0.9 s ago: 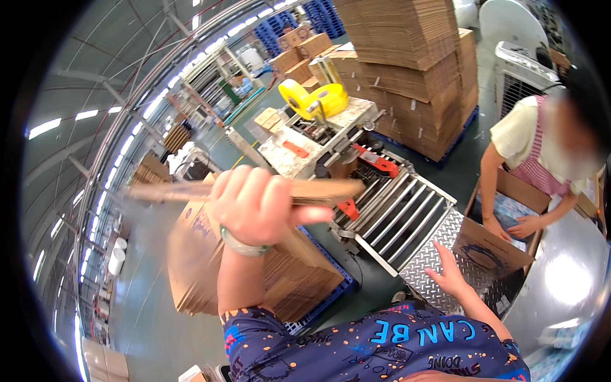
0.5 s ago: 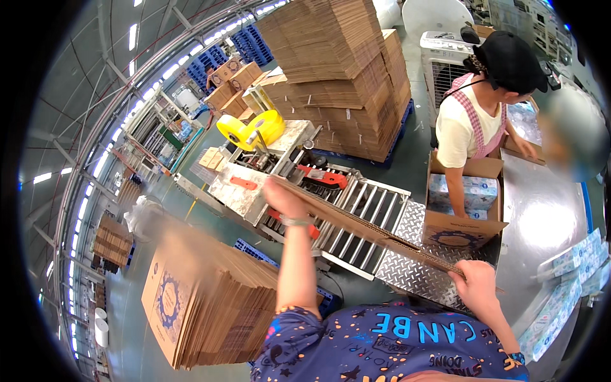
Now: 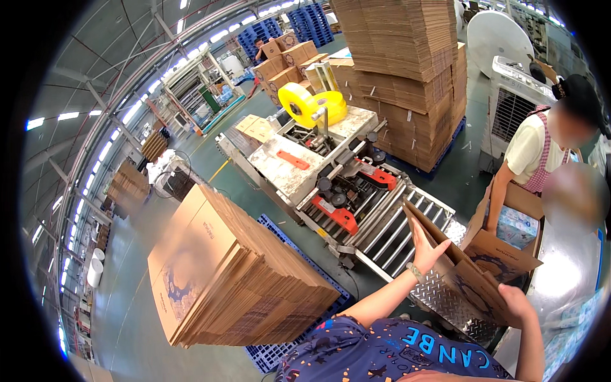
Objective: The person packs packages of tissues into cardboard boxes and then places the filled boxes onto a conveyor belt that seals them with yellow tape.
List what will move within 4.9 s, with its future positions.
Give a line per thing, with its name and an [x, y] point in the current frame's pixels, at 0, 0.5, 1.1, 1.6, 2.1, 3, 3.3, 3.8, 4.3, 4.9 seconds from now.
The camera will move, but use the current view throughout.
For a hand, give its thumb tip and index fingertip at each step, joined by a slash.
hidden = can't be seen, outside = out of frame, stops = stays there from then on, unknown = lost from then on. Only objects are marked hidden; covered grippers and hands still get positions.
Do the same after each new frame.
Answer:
brown cardboard box: [461, 272] [500, 294] [491, 283] [492, 284] [436, 266] [494, 291] [516, 289] stops
blue floral tissue pack: hidden hidden hidden hidden [552, 363] [552, 363] [554, 366] [556, 343] [569, 325] [478, 326]
left hand: [448, 242]/[412, 218] [445, 308]/[478, 273] [455, 304]/[469, 276] [474, 320]/[470, 301] [377, 224]/[381, 229] [433, 265]/[433, 258] [452, 256]/[458, 243] [535, 332]/[552, 330] [539, 333]/[554, 336] [456, 317]/[470, 306]
right hand: [500, 287]/[499, 289] [541, 298]/[546, 280] [493, 304]/[496, 287] [505, 296]/[505, 276] [479, 285]/[481, 286] [514, 325]/[526, 314] [546, 339]/[561, 337] unknown

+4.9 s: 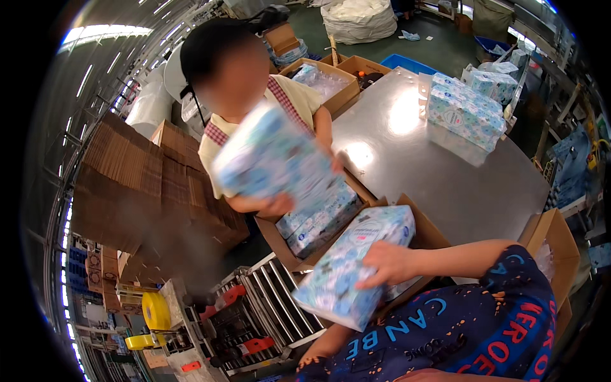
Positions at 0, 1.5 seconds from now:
blue floral tissue pack: [355, 265] [447, 258]
left hand: [383, 298]/[380, 278] [439, 265]/[447, 250]
right hand: [378, 276]/[353, 277] [539, 316]/[544, 314]

